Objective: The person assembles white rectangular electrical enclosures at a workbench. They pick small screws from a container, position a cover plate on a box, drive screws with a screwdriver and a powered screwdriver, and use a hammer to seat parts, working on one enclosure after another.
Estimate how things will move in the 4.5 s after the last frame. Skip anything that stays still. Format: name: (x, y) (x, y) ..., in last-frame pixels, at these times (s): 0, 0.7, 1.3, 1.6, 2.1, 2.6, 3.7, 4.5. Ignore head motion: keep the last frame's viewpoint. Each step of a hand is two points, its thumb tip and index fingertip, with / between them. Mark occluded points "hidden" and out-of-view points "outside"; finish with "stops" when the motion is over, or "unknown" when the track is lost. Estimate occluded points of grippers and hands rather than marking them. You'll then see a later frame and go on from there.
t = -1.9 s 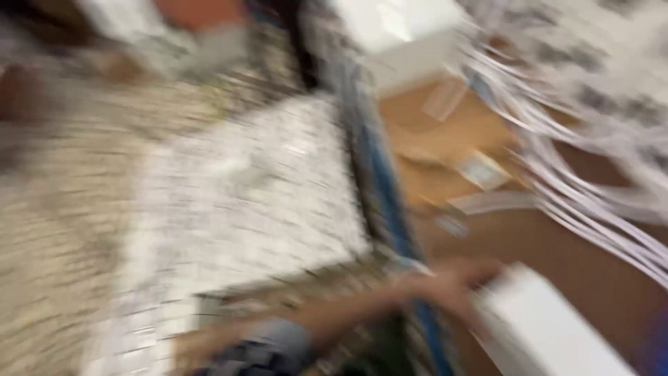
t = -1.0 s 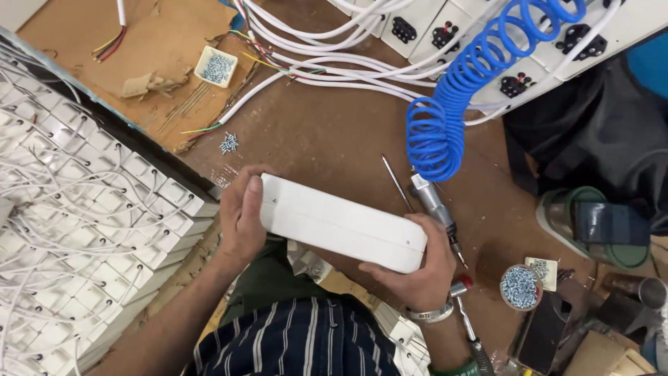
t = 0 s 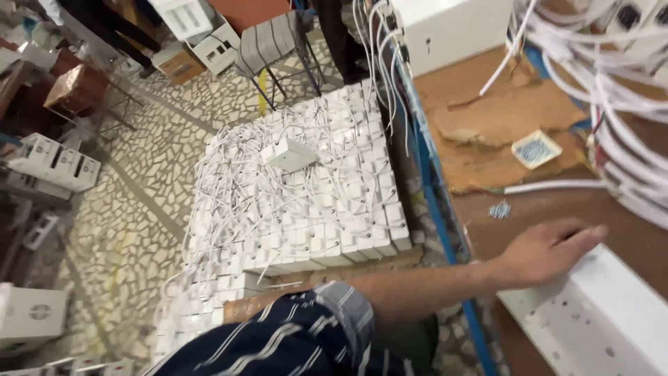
white rectangular enclosure with cable: (600, 324) (623, 347) (625, 362) outside outside outside outside outside
left hand: (592, 235)/(587, 238) (568, 267)/(587, 252) (522, 305)/(565, 275) (582, 361)/outside (623, 337)/outside (635, 361)/outside (654, 358)/outside (615, 349)/outside

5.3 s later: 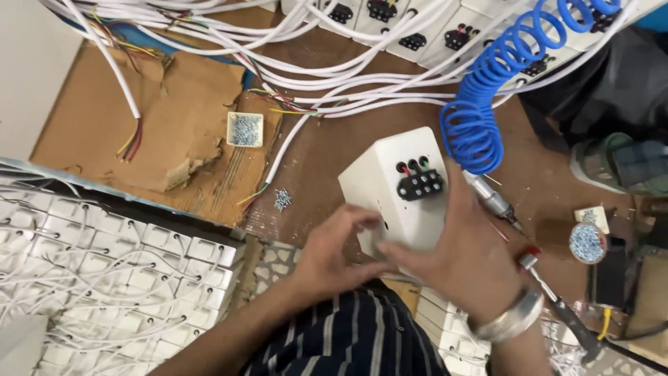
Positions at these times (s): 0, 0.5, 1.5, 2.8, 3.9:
white rectangular enclosure with cable: (397, 193) (476, 293) (438, 149) (405, 173) (405, 173)
small white square cover: hidden hidden hidden (607, 275) (446, 313)
left hand: (390, 266)/(377, 216) (419, 286)/(452, 223) (486, 258)/(502, 216) unknown
right hand: (390, 234)/(448, 156) (480, 342)/(539, 294) (497, 249)/(533, 218) (630, 297)/(616, 279) (477, 345)/(461, 305)

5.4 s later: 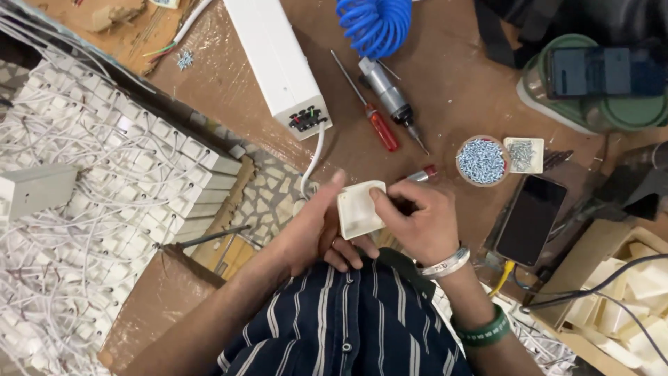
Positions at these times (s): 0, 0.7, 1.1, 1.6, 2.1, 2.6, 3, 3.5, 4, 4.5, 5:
small white square cover: (361, 209) (366, 202) (375, 192) (381, 196) (379, 196) (392, 196) (388, 189) (366, 182) (363, 181) (365, 180) (380, 167)
small silver screw: hidden hidden hidden hidden hidden (480, 153) (408, 173) (393, 160) (376, 163) (383, 159) (392, 143)
left hand: (334, 174)/(376, 219) (347, 166)/(379, 207) (370, 193)/(375, 172) (375, 193)/(378, 175) (374, 194)/(377, 176) (385, 194)/(389, 174) (385, 188)/(388, 165) (359, 181)/(363, 159) (359, 180)/(362, 157) (359, 180)/(364, 156) (362, 161)/(373, 151)
right hand: (377, 195)/(385, 200) (381, 201)/(387, 196) (389, 219)/(392, 181) (461, 157)/(470, 144) (464, 157)/(466, 148) (491, 160)/(484, 152) (412, 179)/(414, 172) (397, 166)/(394, 154) (382, 166)/(384, 157) (389, 165)/(389, 160) (405, 160)/(398, 147)

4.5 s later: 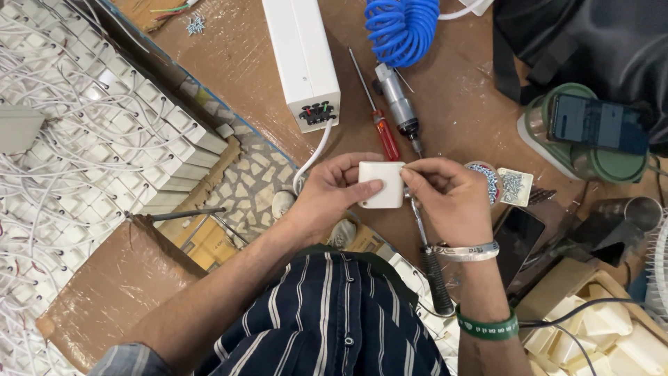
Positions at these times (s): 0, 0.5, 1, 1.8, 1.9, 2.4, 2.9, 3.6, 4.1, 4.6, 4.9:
small white square cover: (381, 185) (397, 175) (401, 168) (403, 175) (402, 172) (376, 168) (326, 169) (300, 133) (312, 138) (321, 145) (320, 147)
red-handled screwdriver: (375, 108) (375, 108) (375, 108) (375, 108) (375, 108) (375, 108) (375, 108) (375, 108) (376, 168) (363, 216) (361, 215)
small silver screw: (402, 168) (414, 154) (411, 145) (410, 151) (407, 148) (380, 143) hidden hidden hidden hidden hidden
small silver screw: hidden hidden hidden (490, 184) (485, 182) (377, 195) hidden hidden hidden hidden hidden
left hand: (377, 184)/(383, 161) (383, 166)/(392, 157) (382, 158)/(387, 162) (383, 167)/(390, 170) (382, 167)/(389, 167) (363, 170)/(369, 158) (319, 166)/(330, 161) (286, 114)/(310, 148) (305, 130)/(319, 145) (316, 139)/(324, 147) (318, 138)/(326, 148)
right hand: (407, 175)/(407, 170) (424, 173)/(418, 160) (489, 188)/(492, 178) (485, 189)/(494, 183) (483, 187)/(490, 182) (385, 198)/(389, 197) (313, 184)/(343, 138) (374, 119)/(396, 102) (371, 185)/(379, 171) (360, 246)/(372, 224) (359, 244)/(371, 222)

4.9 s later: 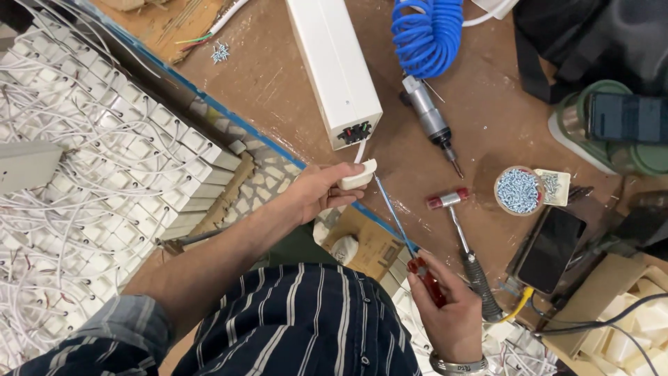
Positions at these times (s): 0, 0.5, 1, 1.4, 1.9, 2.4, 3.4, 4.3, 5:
small white square cover: (358, 175) (358, 153) (359, 136) (359, 136) (361, 132) (354, 132) (358, 129) (341, 126) (344, 132)
red-handled screwdriver: (410, 247) (400, 225) (398, 212) (399, 210) (403, 207) (396, 205) (368, 208) (358, 214) (363, 213)
left hand: (357, 168)/(362, 175) (361, 151)/(361, 155) (364, 136)/(363, 138) (362, 134)/(362, 136) (359, 136)/(362, 136) (354, 134)/(355, 136) (347, 130)/(354, 138) (338, 126)/(344, 126) (341, 131)/(349, 131)
right hand: (412, 278)/(422, 253) (398, 255)/(410, 236) (398, 241)/(410, 223) (398, 238)/(413, 225) (421, 227)/(406, 231) (411, 225)/(407, 225) (374, 231)/(381, 224) (359, 229)/(363, 225) (362, 231)/(361, 238)

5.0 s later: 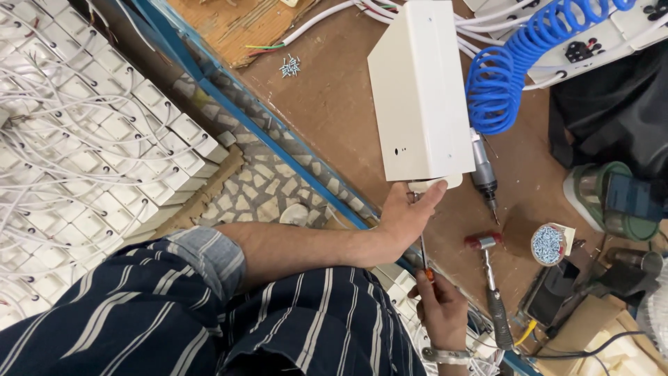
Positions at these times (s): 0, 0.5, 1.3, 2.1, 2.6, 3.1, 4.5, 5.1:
white rectangular enclosure with cable: (421, 96) (421, 96) (448, 89) (434, 90) (431, 84) (440, 79) (432, 75) (434, 78)
small white square cover: (435, 184) (431, 181) (474, 198) (473, 198) (472, 192) (474, 184) (477, 168) (476, 167)
red-handled screwdriver: (425, 259) (422, 257) (433, 265) (433, 269) (453, 265) (436, 259) (438, 250) (442, 246)
left hand: (442, 186)/(433, 181) (438, 185)/(429, 185) (459, 213)/(496, 195) (463, 200)/(501, 193) (459, 196)/(508, 183) (464, 186)/(516, 170) (468, 174)/(514, 153) (467, 174)/(507, 156)
right hand: (421, 277)/(414, 282) (417, 276)/(416, 276) (439, 287)/(437, 286) (448, 286)/(435, 292) (452, 289)/(455, 280) (449, 276)/(432, 275) (455, 256)/(434, 263) (451, 263)/(439, 260)

